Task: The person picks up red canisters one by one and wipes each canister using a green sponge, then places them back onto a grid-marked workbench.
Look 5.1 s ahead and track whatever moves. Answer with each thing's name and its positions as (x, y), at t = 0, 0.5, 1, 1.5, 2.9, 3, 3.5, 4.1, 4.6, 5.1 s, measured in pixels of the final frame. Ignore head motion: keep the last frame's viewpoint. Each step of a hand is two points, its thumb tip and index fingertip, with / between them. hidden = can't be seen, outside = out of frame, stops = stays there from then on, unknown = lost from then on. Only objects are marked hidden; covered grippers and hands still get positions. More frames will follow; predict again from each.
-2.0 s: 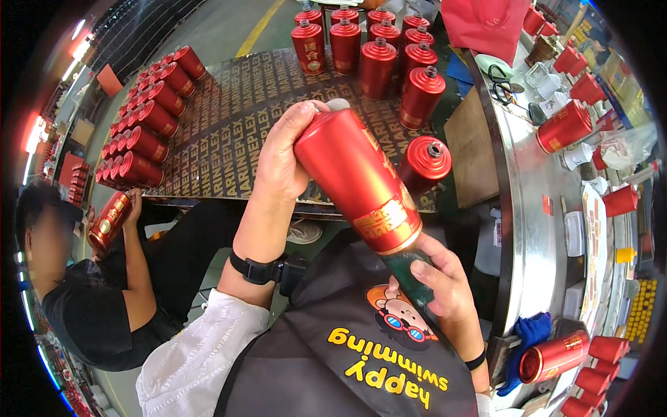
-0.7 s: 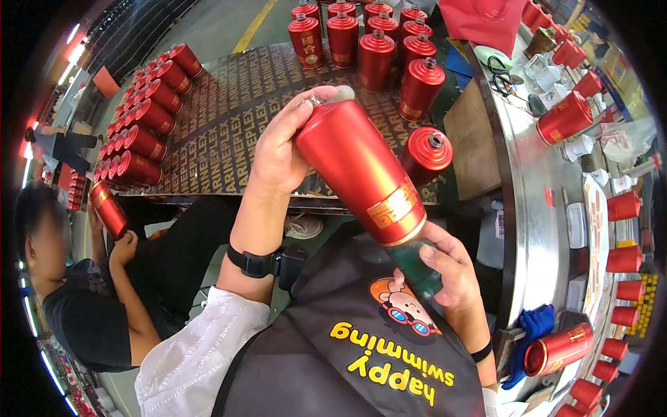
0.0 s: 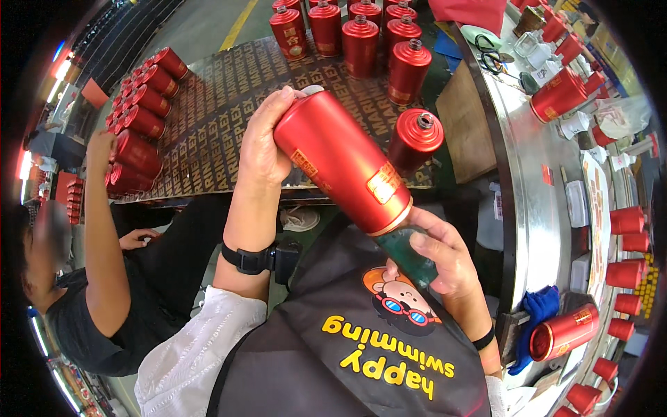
red canister with gold lettering: (343, 161) (338, 162) (341, 163) (344, 161) (363, 229) (365, 229) (368, 232) (366, 218) (373, 213) (375, 213)
left hand: (283, 93)/(302, 93) (274, 93)/(297, 86) (284, 88)/(309, 85) (283, 90)/(306, 85) (357, 153)/(367, 167) (362, 154)/(371, 169) (368, 156)/(376, 172) (354, 136)/(366, 150) (352, 125)/(367, 136) (351, 123)/(368, 135)
right hand: (414, 240)/(388, 210) (409, 248)/(386, 216) (414, 243)/(385, 216) (414, 241)/(386, 213) (402, 324)/(394, 311) (408, 318)/(401, 302) (405, 317)/(399, 300) (434, 284)/(431, 271) (410, 287)/(401, 283) (407, 288)/(405, 278)

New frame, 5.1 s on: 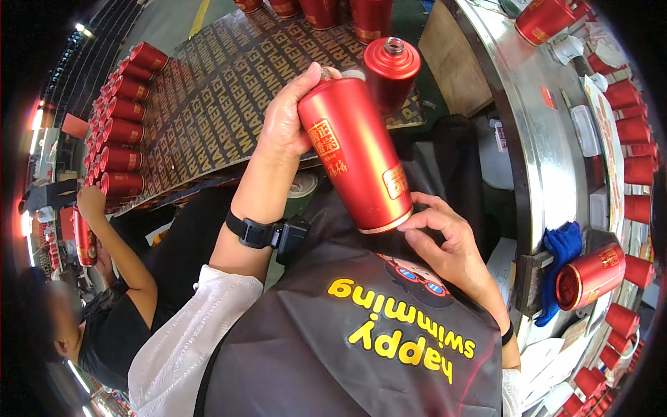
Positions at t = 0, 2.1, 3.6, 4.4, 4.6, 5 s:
red canister with gold lettering: (355, 154) (383, 180) (396, 187) (374, 170) (379, 165) (399, 151)
left hand: (312, 66)/(335, 75) (383, 106)/(388, 118) (407, 100)/(410, 114) (353, 73)/(375, 89) (356, 71)/(375, 84) (352, 50)/(386, 60)
right hand: (409, 236)/(404, 224) (418, 260)/(409, 244) (461, 215)/(471, 193) (410, 245)/(423, 182) (406, 234)/(419, 181) (429, 220)/(441, 157)

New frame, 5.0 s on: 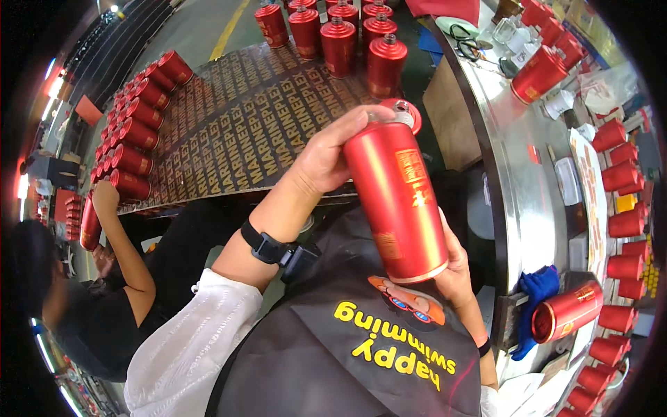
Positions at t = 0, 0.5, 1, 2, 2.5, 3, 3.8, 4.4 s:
red canister with gold lettering: (395, 200) (386, 196) (385, 194) (370, 193) (366, 202) (375, 226) (381, 233) (382, 235)
flat dark green sponge: hidden hidden hidden hidden hidden (376, 256) (397, 249) (401, 291)
left hand: (367, 111)/(393, 121) (364, 108)/(375, 119) (362, 114)/(375, 120) (345, 113)/(353, 122) (352, 121)/(358, 133) (392, 157)/(389, 167) (406, 170)/(400, 179) (409, 172)/(403, 181)
right hand: (416, 261)/(431, 208) (410, 254)/(425, 213) (411, 249)/(423, 211) (400, 244)/(404, 209) (397, 257)/(400, 218) (390, 273)/(386, 259) (394, 256)/(399, 243) (398, 296)/(399, 284)

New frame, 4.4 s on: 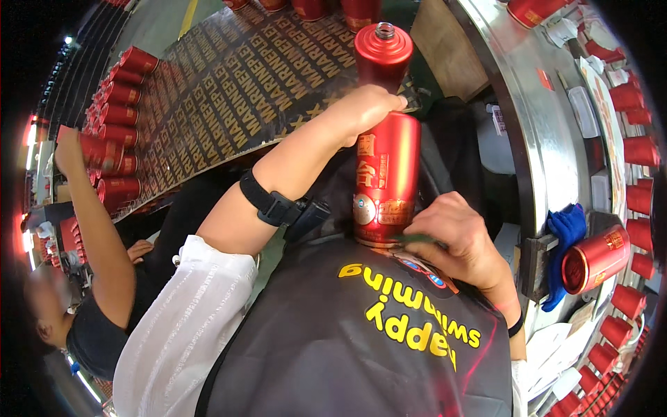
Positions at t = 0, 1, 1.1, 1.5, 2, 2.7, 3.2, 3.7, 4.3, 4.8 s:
flat dark green sponge: (417, 242) (436, 227) (463, 203) (452, 192) (436, 194) (423, 198) (418, 201) (406, 211) (451, 188) (480, 186)
left hand: (407, 103)/(402, 114) (418, 102)/(409, 113) (418, 101)/(409, 112) (419, 101)/(413, 112) (419, 101)/(412, 112) (419, 105)/(411, 116) (418, 106)/(411, 116) (415, 107)/(407, 116) (419, 104)/(411, 113) (423, 102)/(406, 109)
right hand: (414, 248)/(413, 234) (429, 241)/(438, 220) (451, 206)/(459, 194) (469, 178)/(462, 170) (442, 204)/(455, 188) (423, 209)/(429, 201) (421, 208)/(427, 201) (415, 218)/(421, 210) (450, 200)/(453, 188) (492, 186)/(488, 171)

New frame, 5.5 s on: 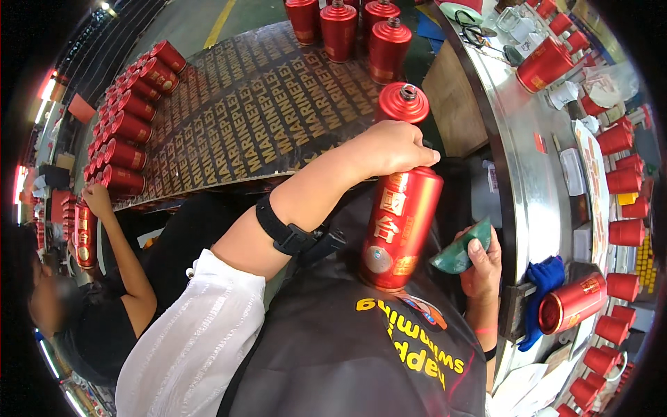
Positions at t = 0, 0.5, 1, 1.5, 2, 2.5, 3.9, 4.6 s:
red canister with gold lettering: (401, 226) (404, 228) (406, 230) (406, 229) (405, 232) (413, 236) (410, 232) (385, 204)
flat dark green sponge: (462, 250) (459, 250) (462, 247) (469, 236) (464, 205) (465, 197) (479, 204) (489, 225)
left hand: (436, 159)/(411, 160) (440, 157)/(411, 156) (441, 162)/(440, 168) (438, 161)/(425, 164) (444, 164)/(424, 167) (455, 170)/(434, 171) (448, 172)/(441, 174) (386, 124)/(392, 130)
right hand: (471, 242)/(472, 225) (467, 237)/(469, 229) (472, 235)/(470, 225) (465, 233)/(470, 222) (457, 209)/(468, 201) (459, 203)/(469, 191) (471, 209)/(485, 200) (485, 220)/(493, 218)

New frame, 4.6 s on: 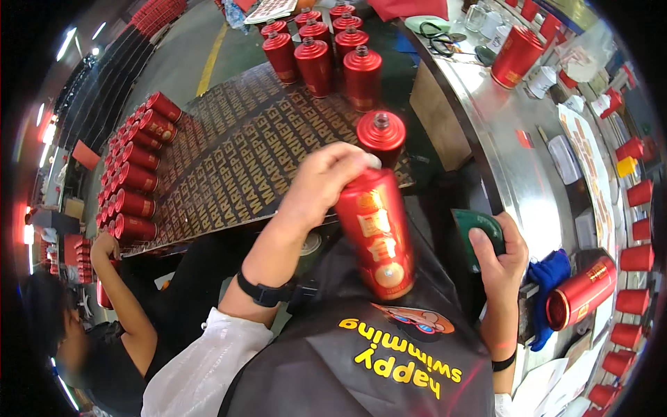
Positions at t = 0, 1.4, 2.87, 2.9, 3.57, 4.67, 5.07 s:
red canister with gold lettering: (375, 231) (285, 133) stops
red canister with gold lettering: (380, 141) (389, 145) (385, 233) (385, 233) (388, 234) (394, 237) (389, 235)
flat dark green sponge: (477, 236) (457, 228) (459, 229) (459, 230) (453, 229) (415, 273) (452, 242)
left hand: (363, 157)/(371, 161) (390, 131)/(385, 118) (382, 160)/(398, 177) (382, 160)/(398, 177) (389, 159)/(403, 176) (401, 167)/(414, 181) (391, 159)/(406, 174)
right hand: (473, 231)/(481, 228) (452, 228)/(459, 220) (457, 222)/(460, 224) (457, 223)/(460, 224) (451, 223)/(453, 218) (425, 276)/(422, 258) (444, 247)/(449, 234)

